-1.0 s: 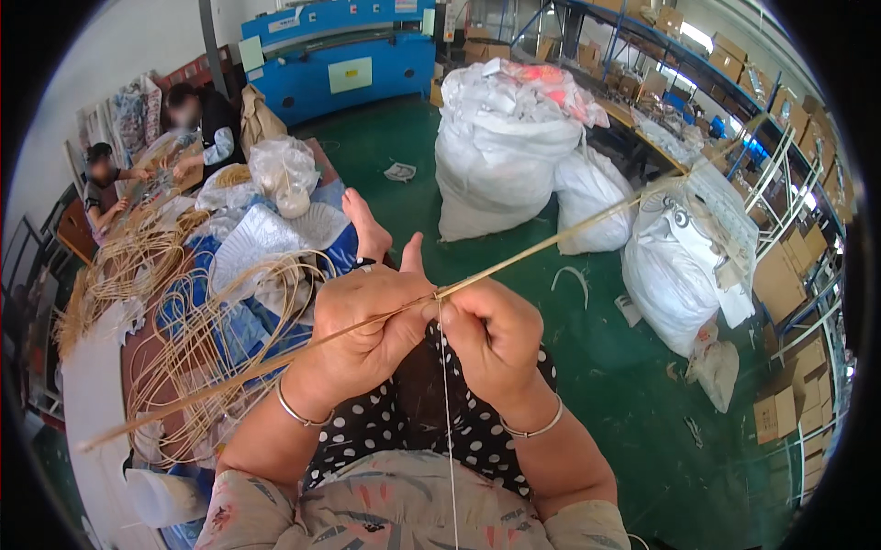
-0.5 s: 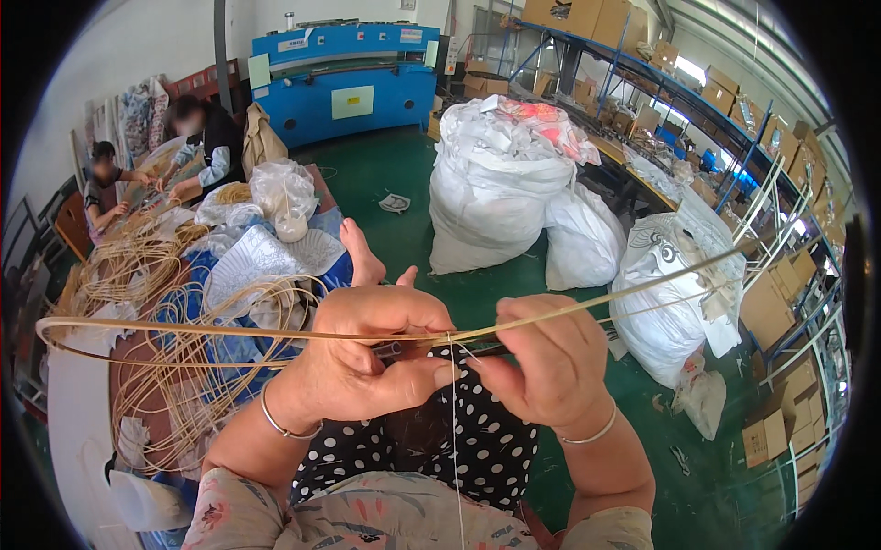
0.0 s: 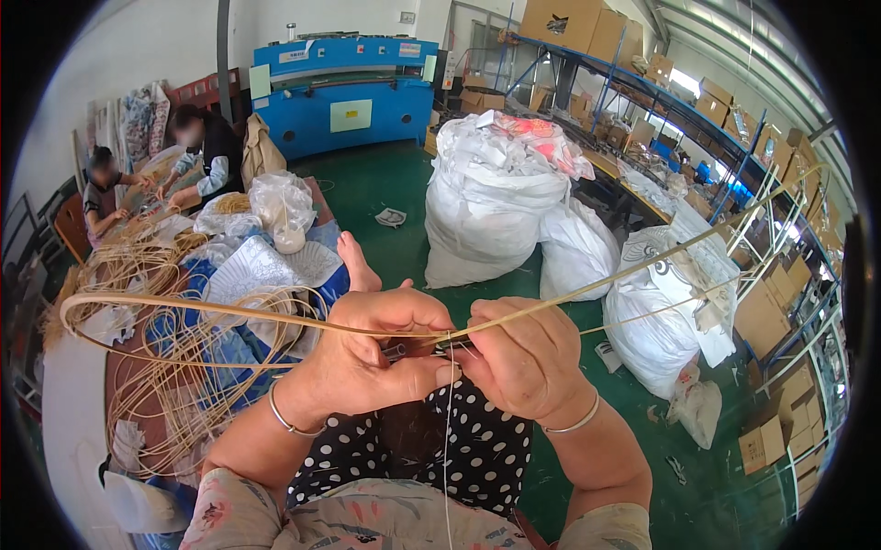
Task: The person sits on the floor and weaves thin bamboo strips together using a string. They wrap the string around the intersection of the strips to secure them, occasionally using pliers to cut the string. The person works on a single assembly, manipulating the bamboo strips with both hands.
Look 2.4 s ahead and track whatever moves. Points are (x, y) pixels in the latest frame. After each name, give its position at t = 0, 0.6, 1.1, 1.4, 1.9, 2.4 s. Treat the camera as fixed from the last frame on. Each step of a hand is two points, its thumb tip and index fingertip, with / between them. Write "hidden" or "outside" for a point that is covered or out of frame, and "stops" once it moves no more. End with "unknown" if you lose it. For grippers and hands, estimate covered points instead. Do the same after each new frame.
bent bamboo strip frame: (449, 335) (467, 315) (435, 296) (420, 306) (484, 416) (451, 459)
thin white string: (447, 419) hidden hidden hidden hidden (433, 458)
small purple-handled scissors: hidden hidden (536, 308) (552, 318) (488, 426) (461, 432)
left hand: (445, 376)/(446, 338) (442, 341)/(424, 329) (334, 294)/(331, 280) (363, 329)/(363, 306) (386, 496)/(412, 480) (410, 470)/(430, 439)
right hand: (461, 336)/(477, 319) (477, 306)/(479, 297) (565, 260)/(554, 263) (587, 271)/(578, 275) (502, 529)/(484, 522) (443, 394)/(434, 383)

